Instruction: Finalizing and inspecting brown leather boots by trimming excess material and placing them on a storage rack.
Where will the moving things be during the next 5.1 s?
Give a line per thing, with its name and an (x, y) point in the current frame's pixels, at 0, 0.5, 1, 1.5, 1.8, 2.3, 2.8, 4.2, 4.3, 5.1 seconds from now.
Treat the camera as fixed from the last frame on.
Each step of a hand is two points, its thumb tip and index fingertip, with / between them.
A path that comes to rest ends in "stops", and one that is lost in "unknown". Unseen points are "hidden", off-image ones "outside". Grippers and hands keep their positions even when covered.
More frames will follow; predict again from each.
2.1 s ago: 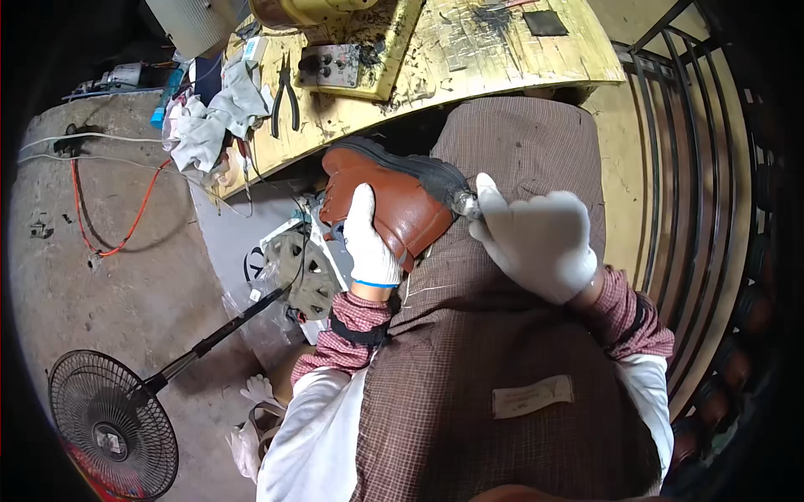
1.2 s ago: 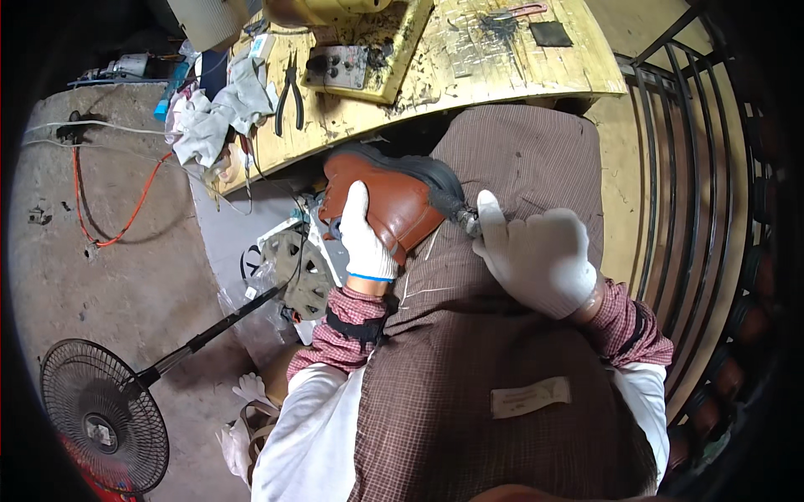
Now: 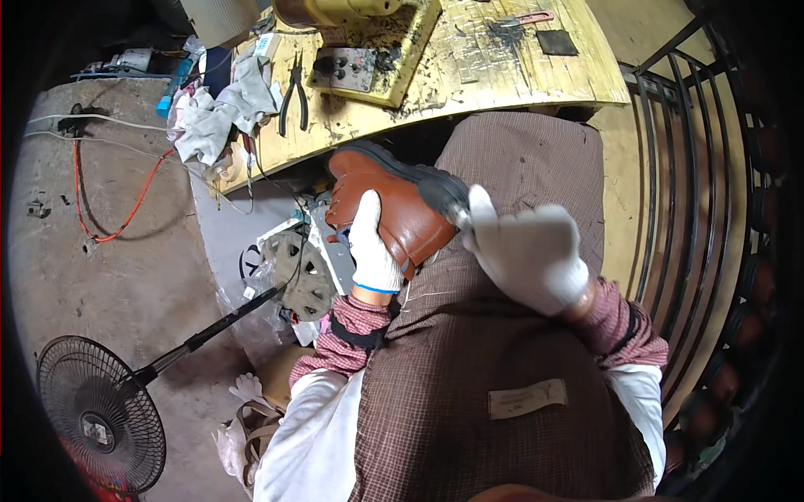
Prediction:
brown leather boot: (397, 203) (397, 206) (390, 208) (392, 207) (394, 206) (397, 206) (394, 203) (267, 122) (263, 115) (394, 210)
small black-bristled brush: (460, 215) (467, 225) (456, 222) (458, 219) (470, 235) (474, 230) (459, 213) (564, 152) (561, 154) (482, 59)
right hand: (474, 236)/(481, 187) (484, 244)/(495, 205) (473, 247)/(478, 205) (481, 237)/(485, 193) (486, 266)/(495, 228) (486, 253)/(501, 219) (475, 238)/(483, 193) (585, 178)/(591, 154) (579, 178)/(585, 157) (551, 51)/(545, 34)

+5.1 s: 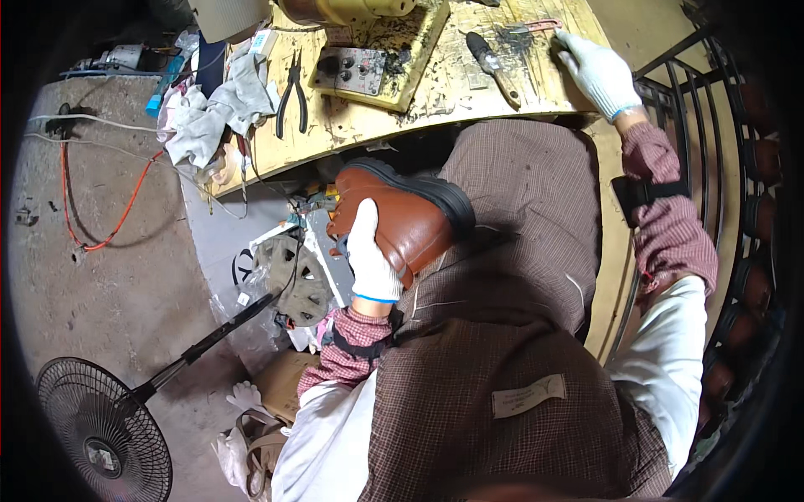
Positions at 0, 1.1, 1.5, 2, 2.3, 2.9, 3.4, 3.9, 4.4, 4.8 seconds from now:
small black-bristled brush: (491, 67) (491, 67) (491, 67) (491, 67) (491, 67) (504, 103) (488, 238) (484, 241) (495, 261) (485, 251)
dark sandpaper square: (559, 46) (448, 223) (444, 222) (484, 234) (562, 62) (557, 67) stops
left hand: (365, 205)/(380, 194) (391, 205)/(400, 192) (386, 203)/(395, 190) (368, 190)/(391, 181) (369, 190)/(381, 178) (357, 201)/(383, 191) (377, 202)/(403, 188) (377, 200)/(403, 188) (376, 197)/(395, 186) (376, 200)/(393, 188)
right hand: (560, 61)/(554, 44) (468, 236)/(465, 213) (460, 239)/(461, 218) (501, 245)/(498, 231) (577, 70)/(568, 49) (515, 129)/(522, 109) (500, 260)/(513, 243) (498, 263)/(519, 255) (504, 272)/(517, 250) (493, 263)/(518, 262)

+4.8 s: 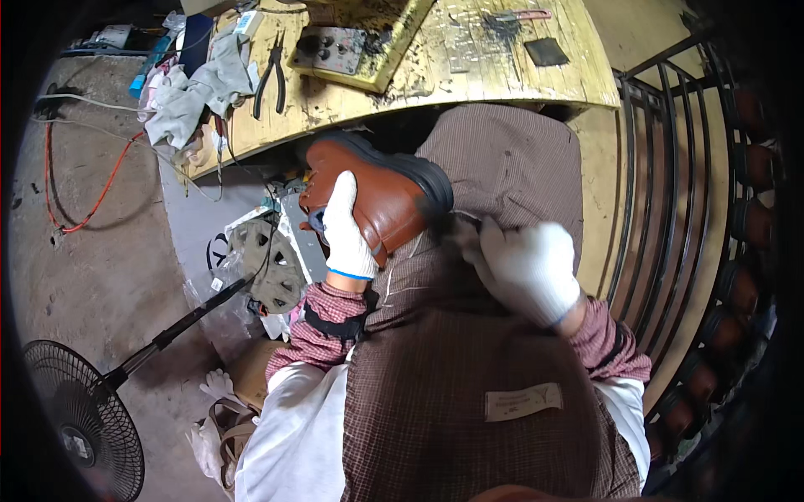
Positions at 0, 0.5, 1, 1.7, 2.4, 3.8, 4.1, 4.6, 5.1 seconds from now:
brown leather boot: (377, 197) (377, 198) (377, 196) (376, 195) (366, 198) (372, 147) (343, 117) (264, 70) (213, 48)
small black-bristled brush: (460, 231) (463, 238) (439, 207) (453, 221) (463, 231) (496, 58) stops
left hand: (350, 177)/(370, 167) (347, 174)/(367, 165) (348, 172)/(369, 163) (347, 172)/(368, 165) (327, 178)/(353, 169) (269, 195)/(331, 124) (282, 135)/(321, 105) (213, 91)/(204, 85) (186, 45)/(169, 73)
right hand: (469, 246)/(495, 246) (466, 255)/(494, 249) (454, 232)/(476, 224) (469, 242)/(493, 247) (485, 250)/(507, 246) (460, 186)/(406, 211) (523, 145)/(472, 149) (580, 162)/(542, 159) (546, 148)/(521, 134)

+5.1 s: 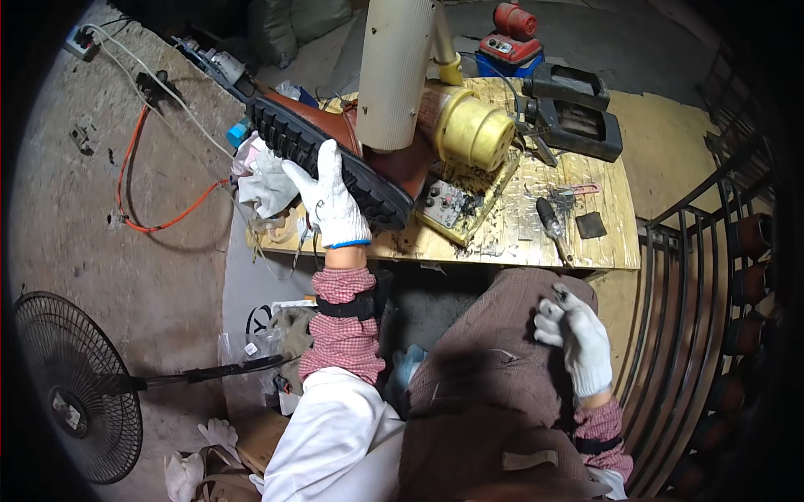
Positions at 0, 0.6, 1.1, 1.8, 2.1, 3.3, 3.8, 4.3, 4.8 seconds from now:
brown leather boot: (342, 157) (344, 210) (402, 266) (370, 273) (367, 277) (348, 194) (365, 255) (355, 266) (370, 268)
small black-bristled brush: (553, 227) (553, 227) (560, 218) (460, 336) (454, 342) (539, 257) (480, 310) (461, 311) (549, 203)
left hand: (327, 145)/(290, 154) (321, 221)/(280, 212) (347, 262)/(388, 240) (362, 286)/(395, 266) (367, 282)/(399, 261) (335, 208)/(353, 184) (354, 281)/(373, 262) (362, 283)/(384, 267) (368, 266)/(390, 250)
right hand: (576, 306)/(560, 292) (523, 359)/(532, 358) (564, 236)/(574, 205) (480, 354)/(485, 312) (473, 357)/(476, 330) (544, 279)/(551, 264) (502, 330)/(499, 300) (471, 335)/(478, 297) (555, 224)/(568, 206)

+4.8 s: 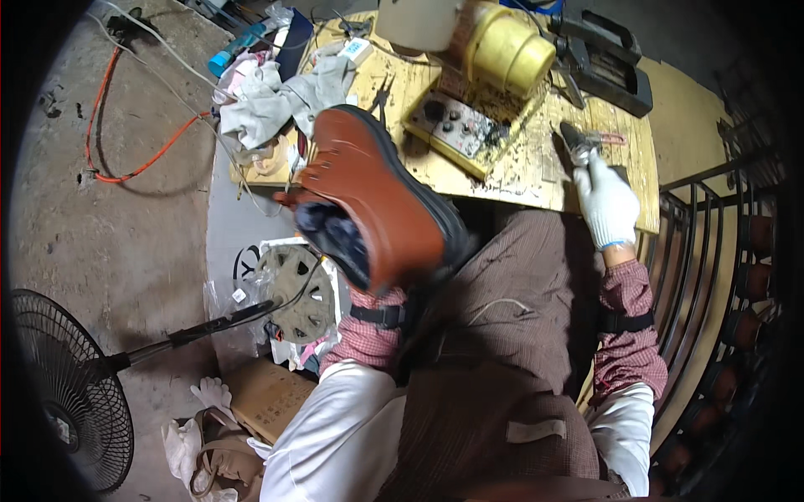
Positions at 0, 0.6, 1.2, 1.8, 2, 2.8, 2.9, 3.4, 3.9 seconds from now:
brown leather boot: (374, 203) (559, 213) hidden hidden hidden hidden hidden hidden hidden
brown leather boot: hidden hidden hidden hidden (517, 247) (402, 167) (396, 172) (426, 159) (363, 91)
left hand: (372, 200)/(396, 183) (488, 188)/(516, 186) (565, 216)/(565, 204) (556, 263)/(572, 247) (444, 231)/(493, 229) (382, 127)/(416, 114) (371, 144)/(408, 125) (367, 152)/(403, 136) (336, 89)/(303, 105)
right hand: (582, 173)/(597, 158) (559, 359)/(555, 336) unknown

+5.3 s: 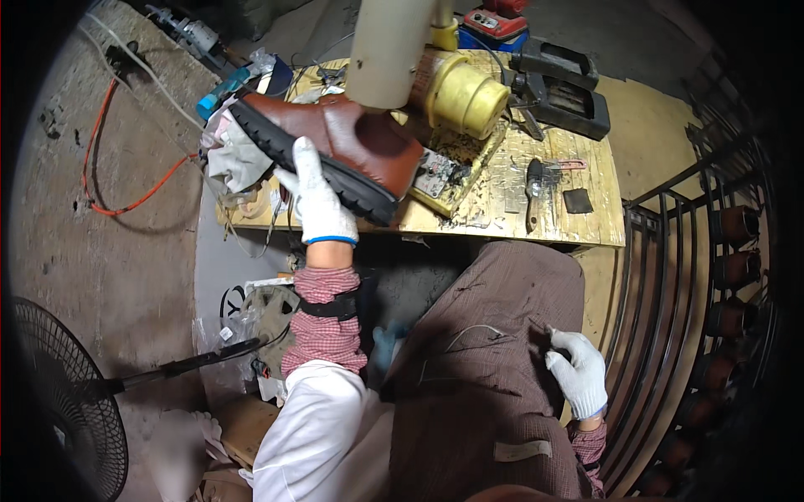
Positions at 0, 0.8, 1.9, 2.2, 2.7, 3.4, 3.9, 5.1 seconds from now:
brown leather boot: hidden hidden (560, 305) (389, 225) (357, 199) (370, 159) (347, 121) (635, 313)
left hand: (302, 140)/(281, 167) (505, 257)/(522, 231) (437, 253)/(487, 247) (356, 231)/(382, 218) (313, 224)/(342, 196) (307, 152)/(321, 142) (288, 109)/(290, 107) (450, 231)/(511, 221)
right hand: (543, 359)/(548, 339) (692, 425)/(712, 413) (549, 414)/(556, 394) (555, 337)/(572, 291) (558, 342)/(568, 317) (554, 342)/(562, 320) (530, 318)/(533, 292) (527, 412)/(542, 373)

